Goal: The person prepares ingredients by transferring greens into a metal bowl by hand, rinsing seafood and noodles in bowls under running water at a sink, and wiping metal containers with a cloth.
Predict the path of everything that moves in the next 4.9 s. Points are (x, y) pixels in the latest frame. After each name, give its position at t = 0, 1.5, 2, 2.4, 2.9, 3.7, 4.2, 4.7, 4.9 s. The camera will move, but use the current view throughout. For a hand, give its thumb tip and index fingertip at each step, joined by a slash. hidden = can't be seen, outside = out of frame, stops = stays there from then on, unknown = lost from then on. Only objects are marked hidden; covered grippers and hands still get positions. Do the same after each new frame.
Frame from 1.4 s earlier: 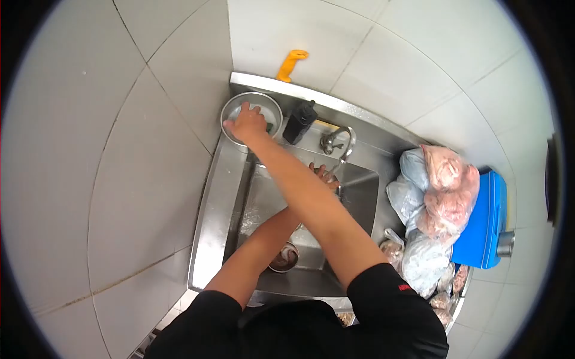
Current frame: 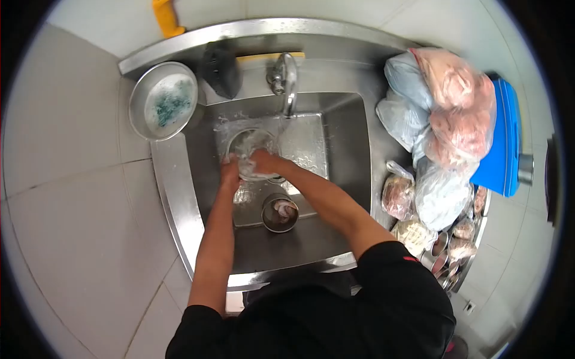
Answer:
steel mixing bowl: (251, 154) (249, 170) (241, 142) (248, 141) (295, 139) (295, 142) (287, 149) (294, 145) (283, 153)
pale blue sponge: (246, 165) (226, 142) (243, 156) (150, 111) hidden hidden hidden hidden hidden
small steel pot of seafood: (280, 213) (280, 213) (280, 213) (280, 213) (280, 213) (280, 213) (279, 213) (271, 174) (270, 172)
left hand: (235, 152)/(236, 150) (235, 171)/(232, 157) (238, 161)/(225, 149) (252, 157)/(256, 154) (270, 134)/(267, 129) (279, 137)/(276, 130) (275, 148)/(277, 146) (277, 137)/(277, 133) (261, 142)/(253, 132)
right hand: (257, 164)/(250, 156) (237, 147)/(232, 136) (224, 167)/(237, 152) (261, 138)/(260, 134) (265, 137)/(260, 137) (315, 148)/(320, 132) (290, 211)/(294, 213) (285, 181)/(288, 179) (290, 168)/(293, 165)

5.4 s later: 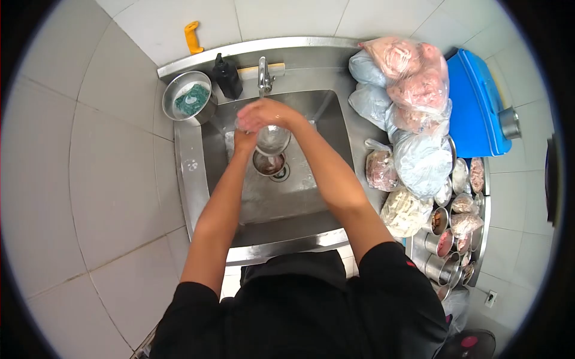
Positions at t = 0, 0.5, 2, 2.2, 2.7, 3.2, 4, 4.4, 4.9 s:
steel mixing bowl: (272, 137) (266, 144) (300, 345) (296, 345) (308, 351) (334, 343) outside outside outside
small steel pot of seafood: (269, 162) (269, 162) (269, 162) (269, 162) (268, 149) (264, 186) hidden hidden hidden
left hand: (260, 127)/(254, 122) (245, 148)/(244, 147) (292, 340)/(290, 341) (288, 340)/(286, 341) (301, 347)/(298, 348) (331, 356)/outside outside outside outside
right hand: (249, 113)/(243, 114) (308, 121)/(307, 118) (284, 101)/(282, 86) (285, 139)/(292, 128) (273, 159)/(273, 157) (265, 111)/(250, 106) outside outside outside

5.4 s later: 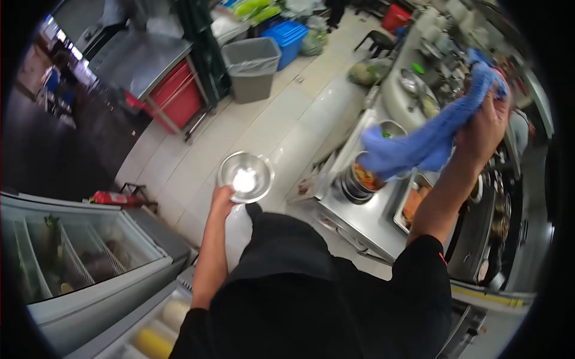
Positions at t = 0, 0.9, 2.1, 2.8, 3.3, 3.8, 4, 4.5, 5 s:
steel mixing bowl: (245, 177) (222, 32) (351, 26) (409, 34) (414, 26) (412, 17) (431, 14) (474, 37) hidden
small blue cloth: (431, 135) (232, 17) (410, 66) (411, 72) stops
large light blue cloth: hidden (480, 59) (480, 59) (414, 36) (416, 33) (425, 19) (423, 20) (481, 60) hidden
left hand: (234, 187)/(232, 173) (216, 29)/(221, 27) (345, 24)/(345, 22) (406, 27)/(409, 34) (411, 18)/(412, 24) (418, 14)/(423, 18) (430, 14)/(430, 14) (471, 28)/(471, 30) (416, 60)/(416, 62)
right hand: (489, 80)/(486, 71) (233, 16)/(234, 4) (421, 50)/(425, 59) (412, 25)/(417, 28) (408, 26)/(412, 26) (426, 11)/(424, 12) (430, 13)/(430, 16) (471, 36)/(476, 35) (409, 87)/(409, 93)

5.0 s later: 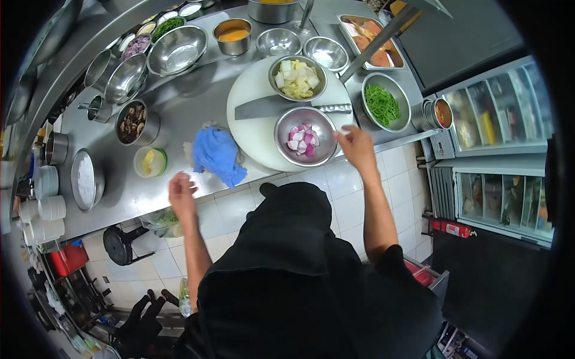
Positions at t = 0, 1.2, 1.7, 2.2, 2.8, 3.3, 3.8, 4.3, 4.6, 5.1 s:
stack of steel pots topped with chopped vegetables: (437, 114) (437, 114) (437, 114) (464, 106) (458, 88) (430, 89) (425, 106) (425, 106) hidden hidden
steel pot of noodles: (420, 118) (420, 118) (420, 118) (420, 118) (420, 118) (437, 125) (440, 76) (402, 15) outside outside
left hand: (185, 174)/(182, 171) (143, 179)/(143, 181) (207, 188)/(198, 179) (422, 146)/(428, 145) (429, 107)/(422, 105) (444, 137)/(439, 136) (445, 83)/(442, 81) (405, 16)/(403, 14) outside outside
right hand: (340, 132)/(345, 127) (442, 119)/(440, 123) (443, 119)/(441, 116) (470, 107)/(465, 105) (460, 87)/(455, 84) (440, 81)/(426, 81) (429, 63)/(425, 63) (415, 22)/(412, 24) (399, 12)/(398, 12) outside

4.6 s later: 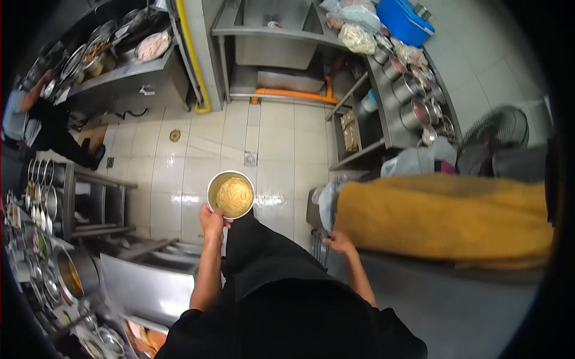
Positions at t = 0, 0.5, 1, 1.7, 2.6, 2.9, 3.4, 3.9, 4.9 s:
steel pot of noodles: (231, 195) (238, 34) (263, 3) (280, 8) (281, 0) (275, 0) outside outside outside
left hand: (222, 207)/(217, 204) (231, 36)/(227, 34) (261, 1)/(259, 1) outside/(275, 1) outside outside/(270, 1) outside outside outside
right hand: (325, 237)/(330, 229) (303, 36)/(306, 35) outside (285, 3)/(289, 2) outside outside outside outside outside

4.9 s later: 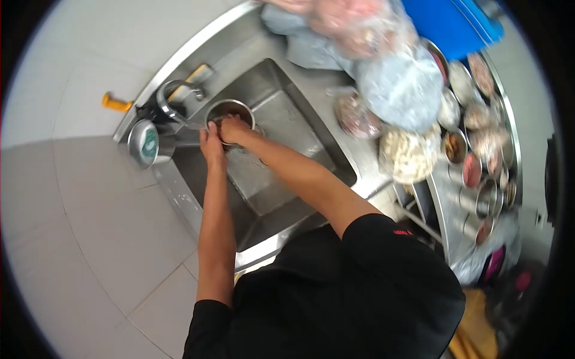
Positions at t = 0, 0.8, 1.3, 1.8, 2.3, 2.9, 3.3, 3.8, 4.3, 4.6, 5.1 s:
steel pot of noodles: (229, 122) (199, 138) (186, 185) (260, 319) outside outside outside outside outside outside outside
left hand: (208, 120)/(199, 118) (184, 145)/(192, 140) (172, 204)/(181, 192) (261, 331)/(257, 322) (365, 358)/(364, 356) outside outside outside outside outside outside
right hand: (216, 124)/(218, 119) (182, 131)/(184, 134) (228, 120)/(209, 102) (244, 326)/(237, 327) outside outside outside outside outside outside outside

